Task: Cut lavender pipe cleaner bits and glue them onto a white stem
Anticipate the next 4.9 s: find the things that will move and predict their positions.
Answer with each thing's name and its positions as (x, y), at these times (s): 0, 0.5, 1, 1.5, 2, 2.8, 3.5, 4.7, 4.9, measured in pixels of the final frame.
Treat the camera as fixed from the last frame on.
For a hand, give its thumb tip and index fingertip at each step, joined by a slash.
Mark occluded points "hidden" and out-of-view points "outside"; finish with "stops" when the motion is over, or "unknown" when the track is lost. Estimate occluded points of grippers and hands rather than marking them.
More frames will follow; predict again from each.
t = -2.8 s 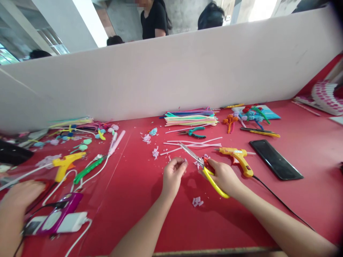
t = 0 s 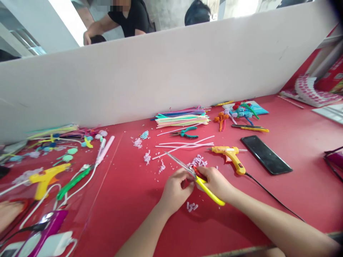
yellow-handled scissors: (197, 179) (199, 173) (197, 173) (197, 174) (197, 174) (202, 170) (198, 174) stops
lavender pipe cleaner bit: (192, 180) (178, 166) (169, 161) (168, 161) (167, 162) (190, 172) (190, 174) (166, 162) (166, 162)
left hand: (191, 183)/(196, 181) (178, 166)/(178, 168) (170, 164)/(171, 165) (170, 164)/(171, 165) (169, 164)/(170, 165) (189, 174)/(189, 178) (191, 175)/(190, 178) (169, 163)/(169, 164) (168, 163)/(169, 164)
right hand: (198, 182)/(203, 182) (196, 178)/(203, 175) (196, 177)/(203, 174) (197, 177)/(204, 175) (198, 178)/(205, 176) (196, 174)/(201, 177) (195, 178)/(202, 179) stops

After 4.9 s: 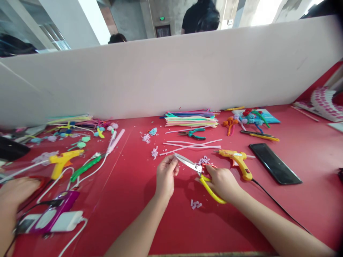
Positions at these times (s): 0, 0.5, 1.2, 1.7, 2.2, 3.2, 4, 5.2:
yellow-handled scissors: (202, 173) (203, 173) (207, 170) (203, 172) (202, 173) (202, 174) (209, 166) (202, 173)
lavender pipe cleaner bit: (175, 157) (178, 158) (200, 175) (183, 160) (176, 159) (177, 158) (198, 173) (176, 157)
left hand: (177, 159)/(178, 160) (179, 159)/(180, 160) (202, 178)/(201, 180) (183, 162)/(183, 163) (179, 161)/(178, 163) (178, 160)/(179, 160) (199, 174)/(200, 178) (177, 160)/(177, 161)

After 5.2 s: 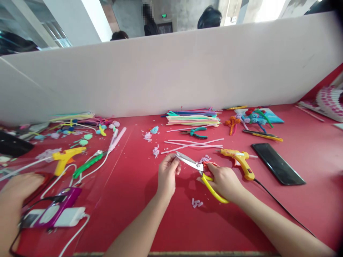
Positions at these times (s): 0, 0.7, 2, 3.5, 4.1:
yellow-handled scissors: (203, 172) (203, 172) (209, 167) (211, 161) (210, 163)
lavender pipe cleaner bit: (177, 156) (177, 156) (201, 175) hidden hidden
left hand: (179, 158)/(179, 159) (180, 158)/(179, 158) (205, 178)/(203, 180) (193, 182)/(198, 183) (194, 189)/(197, 192)
right hand: (201, 176)/(210, 175) (201, 176)/(210, 177) (205, 174)/(207, 177) (214, 164)/(216, 166) (213, 167)/(215, 168)

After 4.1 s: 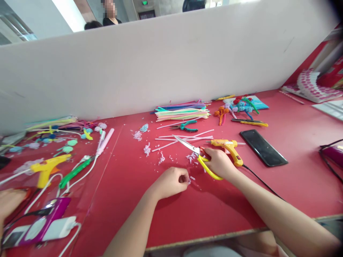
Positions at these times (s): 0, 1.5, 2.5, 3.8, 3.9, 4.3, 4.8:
yellow-handled scissors: (200, 156) (194, 164) (193, 166) (194, 163) (195, 163) (203, 159) (195, 163)
lavender pipe cleaner bit: (189, 182) (170, 153) (166, 153) (173, 154) (175, 155) (192, 166) (184, 161)
left hand: (186, 183)/(189, 185) (171, 155)/(171, 155) (168, 155)/(167, 154) (173, 156)/(173, 157) (177, 158)/(177, 159) (192, 167)/(193, 173) (185, 163)/(184, 164)
right hand: (203, 159)/(205, 160) (192, 169)/(201, 167) (192, 169)/(201, 167) (192, 166)/(201, 166) (193, 165)/(200, 166) (196, 165)/(199, 169) (193, 169)/(200, 167)

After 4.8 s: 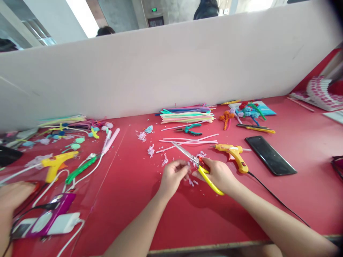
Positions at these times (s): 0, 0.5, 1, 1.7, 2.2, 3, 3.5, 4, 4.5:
lavender pipe cleaner bit: (189, 164) (170, 156) (170, 155) (174, 155) (195, 171) (170, 155) stops
left hand: (190, 167)/(188, 168) (173, 157)/(173, 157) (173, 157)/(173, 156) (177, 158)/(177, 158) (197, 172)/(196, 176) (173, 157)/(173, 157) stops

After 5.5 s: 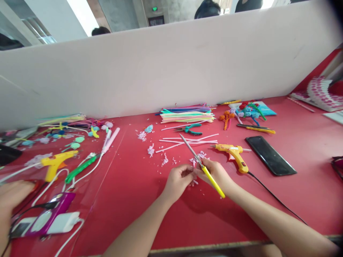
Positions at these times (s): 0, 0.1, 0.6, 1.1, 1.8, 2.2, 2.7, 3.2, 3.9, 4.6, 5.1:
yellow-handled scissors: (203, 166) (201, 166) (197, 170) (196, 170) (196, 170) (198, 164) (208, 164) (212, 152) (206, 160) (200, 167) (198, 168)
lavender pipe cleaner bit: (193, 171) (190, 166) (170, 156) (169, 156) (170, 155) (173, 154) (196, 170) hidden hidden hidden hidden
lavender pipe cleaner bit: hidden hidden hidden hidden hidden hidden hidden hidden (193, 174) (191, 166) (171, 155)
left hand: (198, 173)/(196, 175) (192, 167)/(190, 169) (173, 157)/(172, 159) (171, 157)/(172, 160) (171, 157)/(171, 160) (175, 157)/(174, 157) (197, 172)/(197, 176) (180, 166)/(180, 168) (191, 175)/(191, 176) (191, 169)/(190, 170) (173, 158)/(173, 156)
right hand: (198, 171)/(203, 173) (197, 171)/(205, 172) (195, 172)/(204, 170) (194, 174)/(203, 171) (195, 174)/(203, 172) (196, 168)/(204, 167) (199, 168)/(204, 173) (207, 156)/(213, 162) (202, 166)/(206, 170) (197, 173)/(205, 174) (197, 171)/(205, 170)

